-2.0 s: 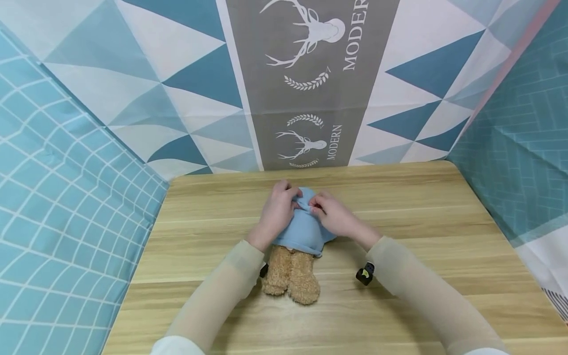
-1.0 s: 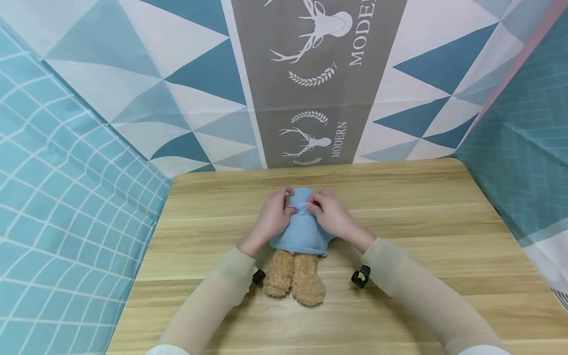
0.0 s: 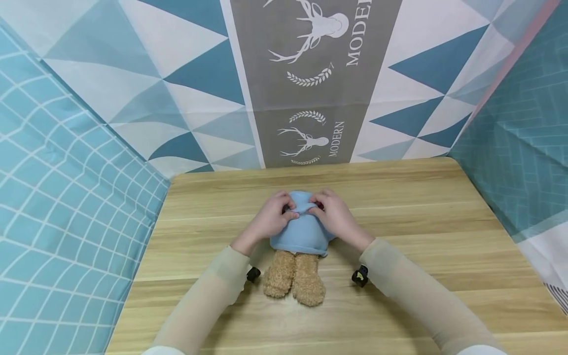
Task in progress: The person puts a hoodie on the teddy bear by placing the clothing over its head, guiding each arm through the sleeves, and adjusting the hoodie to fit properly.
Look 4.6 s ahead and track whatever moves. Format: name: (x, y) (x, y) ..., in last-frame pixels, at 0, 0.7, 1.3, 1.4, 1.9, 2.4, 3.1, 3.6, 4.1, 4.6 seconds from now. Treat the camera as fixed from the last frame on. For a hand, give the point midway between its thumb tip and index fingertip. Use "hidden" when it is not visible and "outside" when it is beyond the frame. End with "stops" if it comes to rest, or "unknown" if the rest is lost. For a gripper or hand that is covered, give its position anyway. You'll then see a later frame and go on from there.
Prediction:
left hand: (292, 214) (292, 210) (290, 215) (290, 215) (289, 212) (295, 214) (288, 211) (268, 220) (278, 228) (281, 228)
right hand: (303, 208) (301, 218) (303, 207) (304, 210) (306, 215) (304, 217) (309, 216) (324, 213) (327, 221) (330, 223)

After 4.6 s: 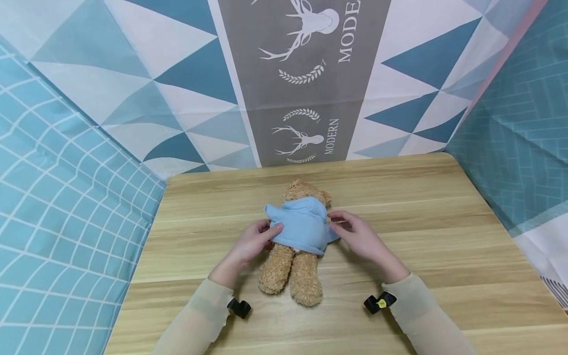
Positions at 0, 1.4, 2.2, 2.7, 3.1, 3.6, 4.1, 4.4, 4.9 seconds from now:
tan teddy bear: (295, 251) (268, 252) (331, 242) (324, 244) (318, 244) (313, 247) (313, 248) (311, 247) (308, 248)
small light blue hoodie: (300, 226) (280, 222) (321, 221) (319, 221) (318, 222) (314, 224) (312, 224) (311, 223) (307, 225)
left hand: (277, 227) (265, 216) (300, 227) (309, 223) (313, 223) (317, 230) (317, 229) (316, 229) (311, 235)
right hand: (325, 222) (318, 223) (336, 227) (326, 232) (331, 235) (330, 239) (333, 231) (329, 232) (323, 227)

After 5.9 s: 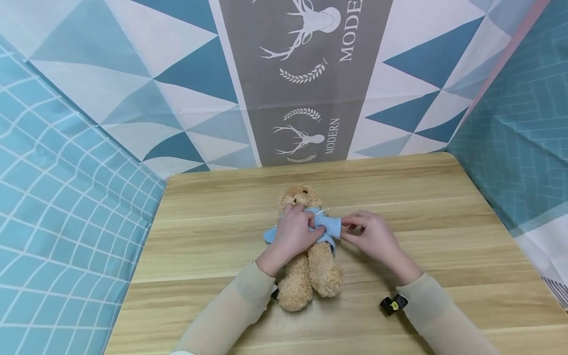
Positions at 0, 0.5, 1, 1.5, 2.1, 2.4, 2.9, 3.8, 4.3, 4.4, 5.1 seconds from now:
left hand: (313, 232) (307, 233) (304, 232) (303, 234) (307, 231) (309, 231) (273, 237) (265, 246) (268, 231) (257, 227) (275, 245)
right hand: (336, 231) (342, 223) (335, 229) (345, 218) (341, 209) (330, 218) (314, 226) (303, 239) (294, 243) (289, 240) (287, 237)

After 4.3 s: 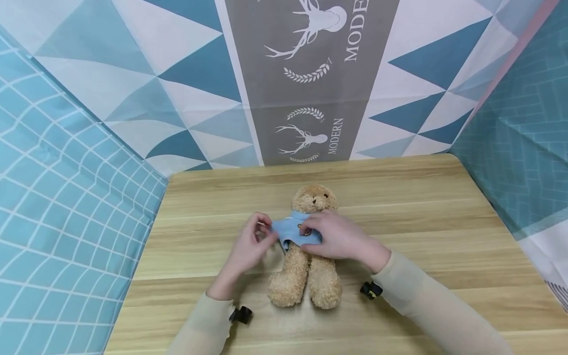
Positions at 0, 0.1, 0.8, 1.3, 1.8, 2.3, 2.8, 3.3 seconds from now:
left hand: (270, 230) (259, 226) (277, 244) (270, 242) (270, 235) (261, 228) (291, 253) (282, 252)
right hand: (296, 242) (291, 240) (289, 237) (295, 242) (297, 242) (305, 229) (311, 253) (315, 252)

